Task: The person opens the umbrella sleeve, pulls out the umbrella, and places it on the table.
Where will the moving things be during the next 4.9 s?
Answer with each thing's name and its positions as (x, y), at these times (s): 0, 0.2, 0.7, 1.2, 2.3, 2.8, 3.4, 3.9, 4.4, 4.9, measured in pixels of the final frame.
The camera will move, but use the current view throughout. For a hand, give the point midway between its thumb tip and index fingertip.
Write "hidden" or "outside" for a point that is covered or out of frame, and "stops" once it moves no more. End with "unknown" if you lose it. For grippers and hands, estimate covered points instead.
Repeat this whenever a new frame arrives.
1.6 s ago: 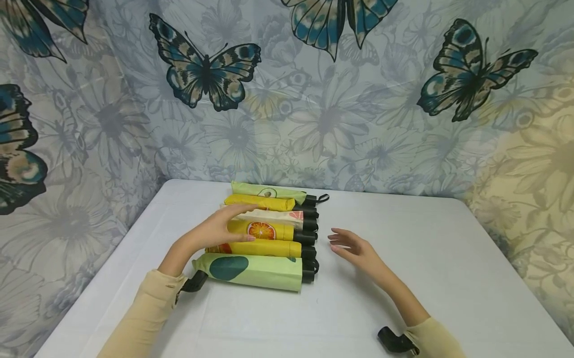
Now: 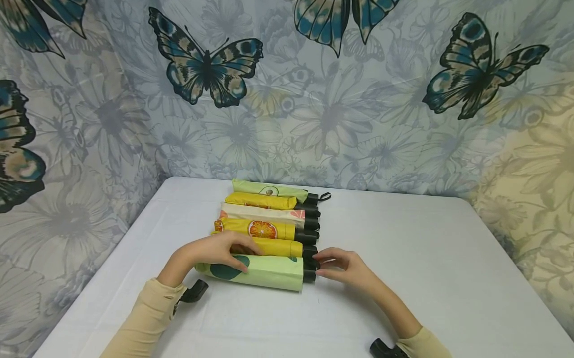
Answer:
black folded umbrella with yellow tip: (309, 271) (309, 271) (309, 271) (309, 271) (311, 272) (315, 274) (319, 274) (324, 275) (329, 274) (335, 273)
right hand: (324, 267) (320, 270) (315, 274) (313, 273) (316, 273) (326, 273) (337, 274) (349, 274) (362, 272) (374, 268)

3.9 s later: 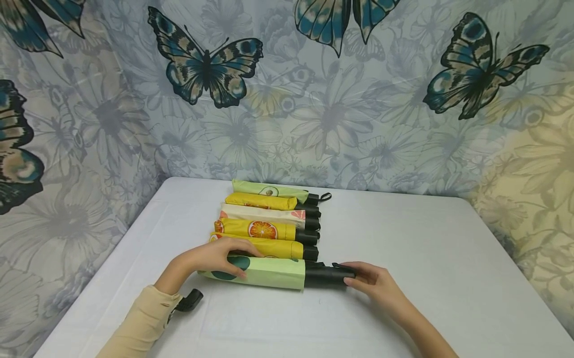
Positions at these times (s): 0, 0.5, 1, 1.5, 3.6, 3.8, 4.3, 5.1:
black folded umbrella with yellow tip: (325, 275) (330, 275) (336, 273) (343, 272) (389, 274) (388, 274) (390, 287) (397, 281)
right hand: (350, 274) (363, 273) (375, 269) (395, 265) (455, 272) (453, 272) (444, 273) (464, 269)

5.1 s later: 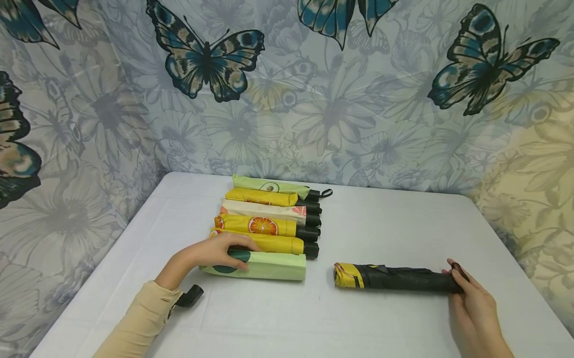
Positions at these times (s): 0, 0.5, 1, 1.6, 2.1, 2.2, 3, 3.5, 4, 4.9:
right hand: (466, 267) (453, 267) (456, 269) (451, 259) (437, 244) (426, 240) (361, 229) (336, 238) (324, 242) (315, 252)

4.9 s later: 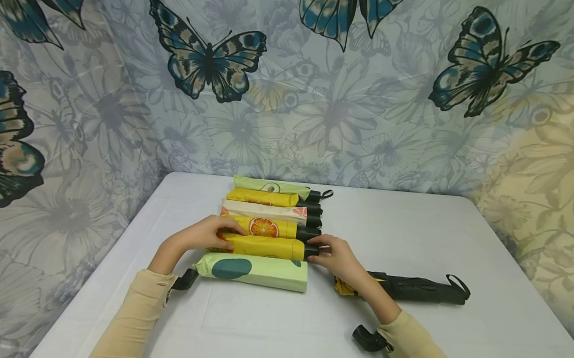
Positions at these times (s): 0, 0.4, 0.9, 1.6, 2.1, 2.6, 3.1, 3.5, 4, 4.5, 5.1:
black folded umbrella with green tip: (311, 252) (311, 252) (311, 253) (314, 252) (319, 250) (323, 248) (327, 248) (331, 248) (335, 248) (337, 249) (340, 250)
right hand: (316, 252) (315, 252) (314, 254) (318, 253) (327, 250) (340, 247) (344, 246) (353, 246) (358, 246) (363, 246) (368, 247)

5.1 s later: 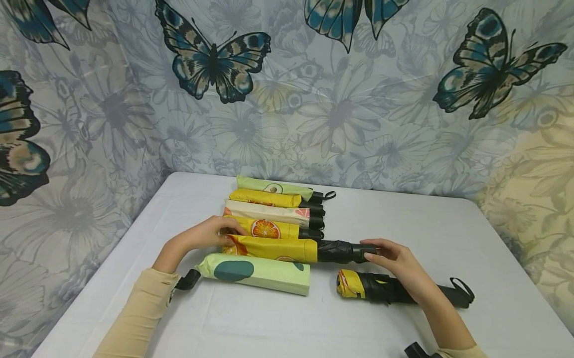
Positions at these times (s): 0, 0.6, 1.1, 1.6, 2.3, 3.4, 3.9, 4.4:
black folded umbrella with green tip: (343, 252) (345, 253) (350, 255) (354, 254) (369, 251) hidden hidden (397, 267)
right hand: (371, 249) (376, 250) (395, 251) (405, 246) (430, 243) unknown

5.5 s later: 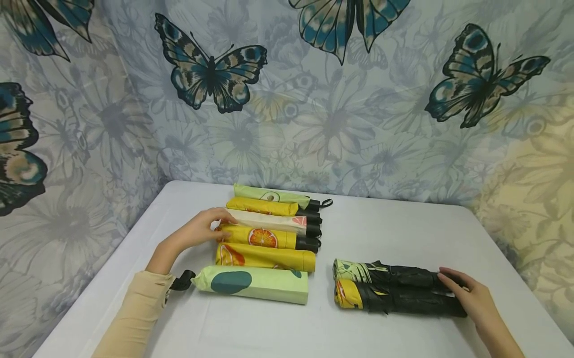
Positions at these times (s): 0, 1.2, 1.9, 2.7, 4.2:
right hand: (448, 269) (448, 264) (413, 236) (361, 231) (318, 238)

